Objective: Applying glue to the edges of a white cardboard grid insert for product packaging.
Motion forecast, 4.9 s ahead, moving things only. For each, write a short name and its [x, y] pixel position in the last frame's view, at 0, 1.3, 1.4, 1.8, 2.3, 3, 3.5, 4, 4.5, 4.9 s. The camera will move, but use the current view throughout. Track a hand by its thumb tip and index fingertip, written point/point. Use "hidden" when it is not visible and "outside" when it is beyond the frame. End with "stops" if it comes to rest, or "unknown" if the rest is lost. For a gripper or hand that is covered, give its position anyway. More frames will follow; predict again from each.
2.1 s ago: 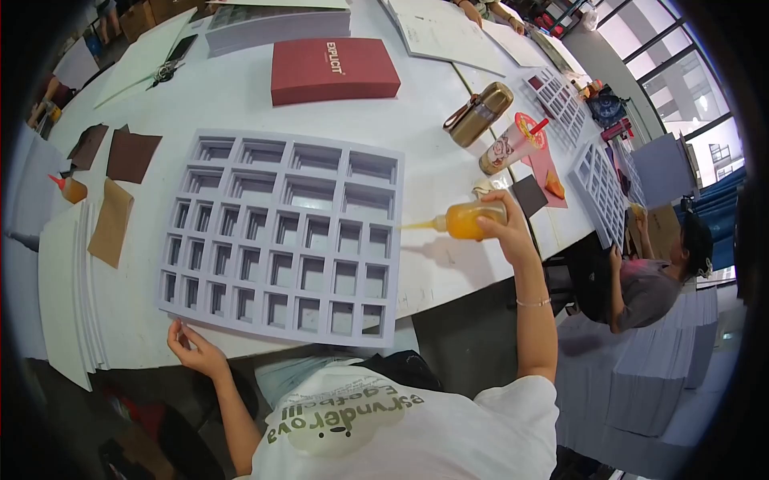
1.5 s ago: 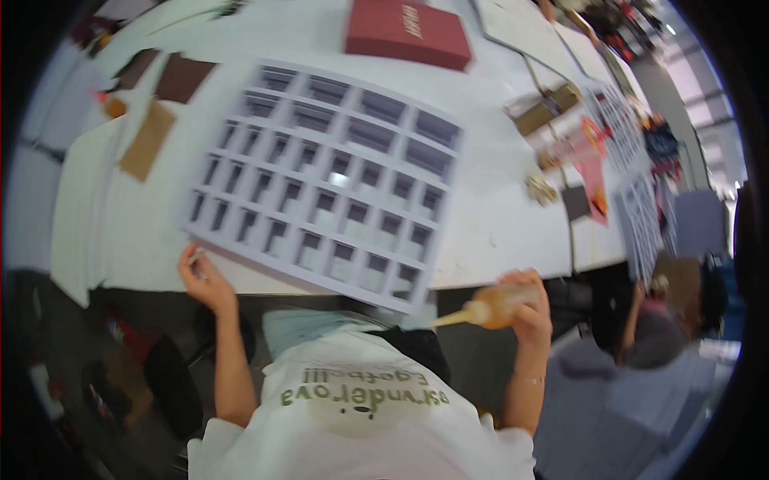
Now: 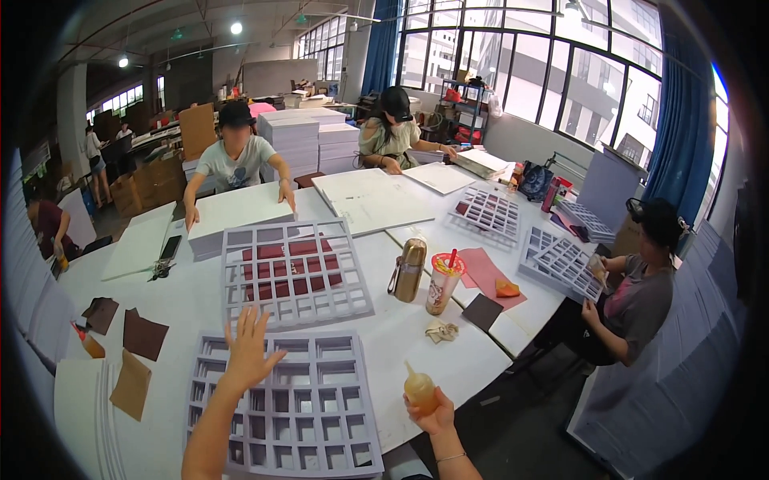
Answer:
squeeze bottle of amber glue: [419, 391] [414, 356] [410, 359] [410, 365] [410, 364] [407, 365] stops
stack of white cardboard grid inserts: [285, 402] [322, 407] [319, 407] [318, 406] [317, 406] [316, 406] [314, 405] [314, 400] stops
left hand: [280, 356]/[262, 315] [249, 469]/[233, 457] [250, 469]/[233, 457] [248, 469]/[233, 457] [248, 467]/[233, 455] [247, 467]/[232, 454] [248, 463]/[232, 454] stops
right hand: [438, 387]/[418, 381] [433, 353]/[433, 344] [428, 356]/[427, 348] [428, 363]/[426, 355] [429, 364]/[426, 356] stops

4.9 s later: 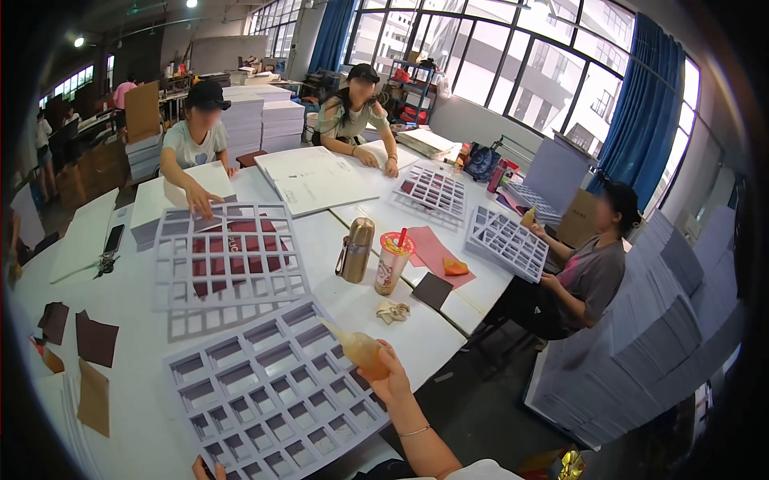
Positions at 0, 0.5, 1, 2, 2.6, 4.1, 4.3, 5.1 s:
squeeze bottle of amber glue: [364, 354] [362, 354] [362, 355] [374, 350] [370, 353] [365, 353] [387, 352] [339, 305]
stack of white cardboard grid inserts: [274, 389] [273, 389] [275, 383] [275, 387] [273, 392] [264, 377] stops
left hand: [218, 465]/[201, 457] [217, 463]/[201, 456] [215, 461]/[197, 451] [312, 413]/[290, 363] [214, 460]/[192, 451] unknown

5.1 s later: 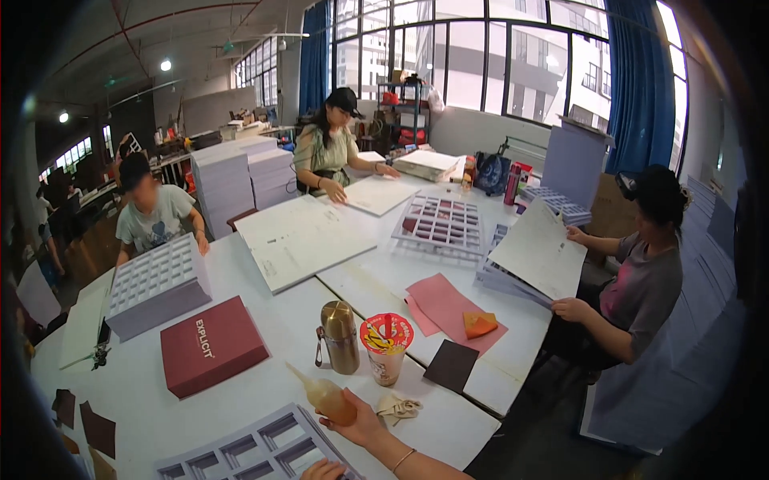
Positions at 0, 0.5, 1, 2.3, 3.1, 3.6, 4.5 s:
left hand: outside/[342, 470] outside/[339, 477] outside outside outside/[348, 476] unknown

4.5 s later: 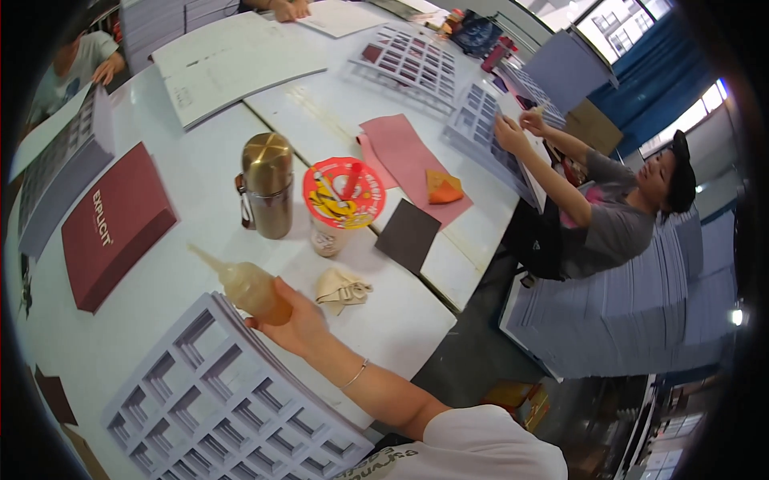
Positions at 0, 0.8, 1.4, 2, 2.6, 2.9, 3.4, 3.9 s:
squeeze bottle of amber glue: [255, 293] [263, 283] [299, 350] [262, 302] [248, 319] [270, 295] [218, 367] [165, 430]
stack of white cardboard grid inserts: [222, 420] [222, 420] [225, 418] [231, 416] [229, 417] [230, 415] [232, 416] [237, 412]
right hand: [280, 278]/[257, 276] [286, 270]/[265, 264] [318, 348]/[318, 313] [259, 300]/[279, 280] [247, 325]/[266, 305] [266, 297]/[287, 278] [214, 369]/[227, 348] [164, 432]/[164, 414]

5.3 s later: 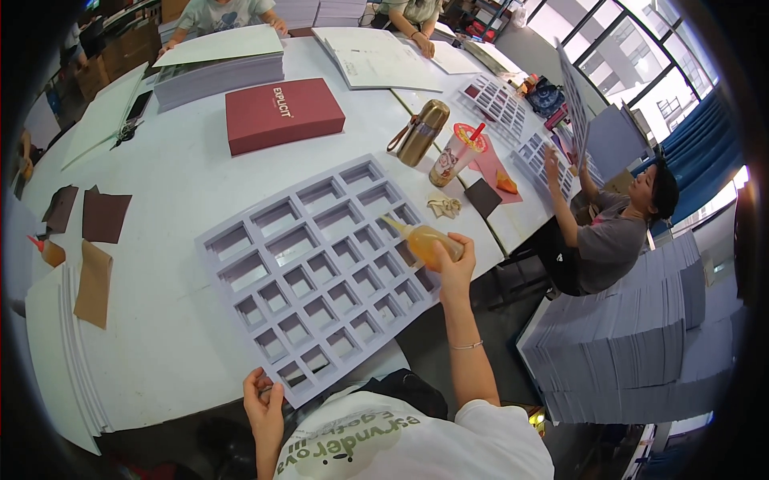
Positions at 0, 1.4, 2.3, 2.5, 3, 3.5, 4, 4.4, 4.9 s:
squeeze bottle of amber glue: [431, 246] [450, 250] [383, 305] [336, 331] [428, 286] [472, 270] [410, 330] [333, 373] [412, 288]
stack of white cardboard grid inserts: [322, 276] [289, 249] [292, 249] [284, 250] [289, 253] [297, 248] [297, 251] [282, 250] [289, 273]
left hand: [277, 388]/[262, 370] [218, 339]/[212, 326] [218, 343]/[223, 334] [220, 347]/[225, 336] [215, 348]/[219, 338] [210, 344]/[217, 334] [213, 344]/[218, 334] [219, 342]/[219, 329] [214, 341]/[205, 311]
right hand: [436, 243]/[449, 237] [459, 246]/[466, 242] [385, 306]/[398, 291] [340, 334]/[354, 315] [437, 284]/[445, 273] [479, 269]/[487, 262] [413, 334]/[425, 318] [343, 377]/[350, 351] [429, 289]/[433, 268]

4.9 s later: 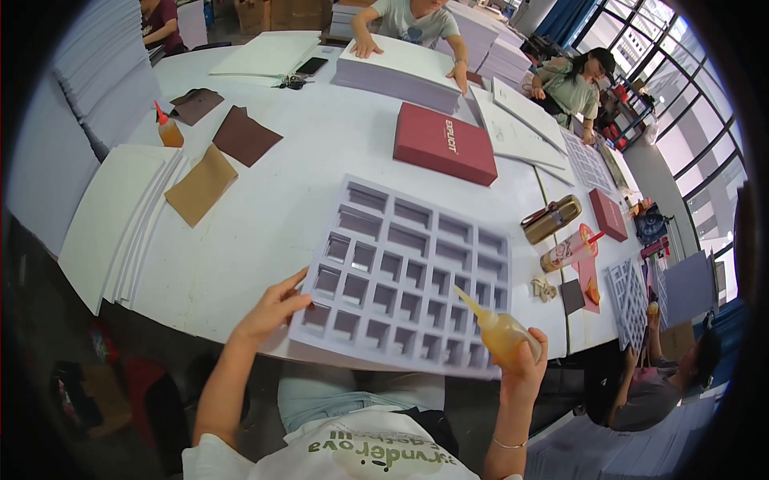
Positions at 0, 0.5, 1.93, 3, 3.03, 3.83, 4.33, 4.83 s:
squeeze bottle of amber glue: [506, 337] [450, 210] [398, 241] [472, 252] [483, 249] [454, 328] [532, 269] [488, 357]
stack of white cardboard grid inserts: [408, 278] [397, 274] [389, 275] [391, 270] [395, 270] [410, 273] [413, 276] [416, 277]
left hand: [309, 298]/[311, 270] [271, 306]/[263, 295] [308, 326]/[294, 305] [302, 324]/[286, 306] [301, 324]/[285, 307] [303, 321]/[289, 304] [297, 321]/[284, 304] [297, 319]/[284, 302]
right hand: [521, 342]/[528, 328] [455, 207]/[466, 199] [409, 237]/[415, 225] [475, 258]/[481, 248] [488, 251]/[494, 243] [466, 325]/[470, 306] [539, 267]/[544, 261] [497, 359]/[502, 341]

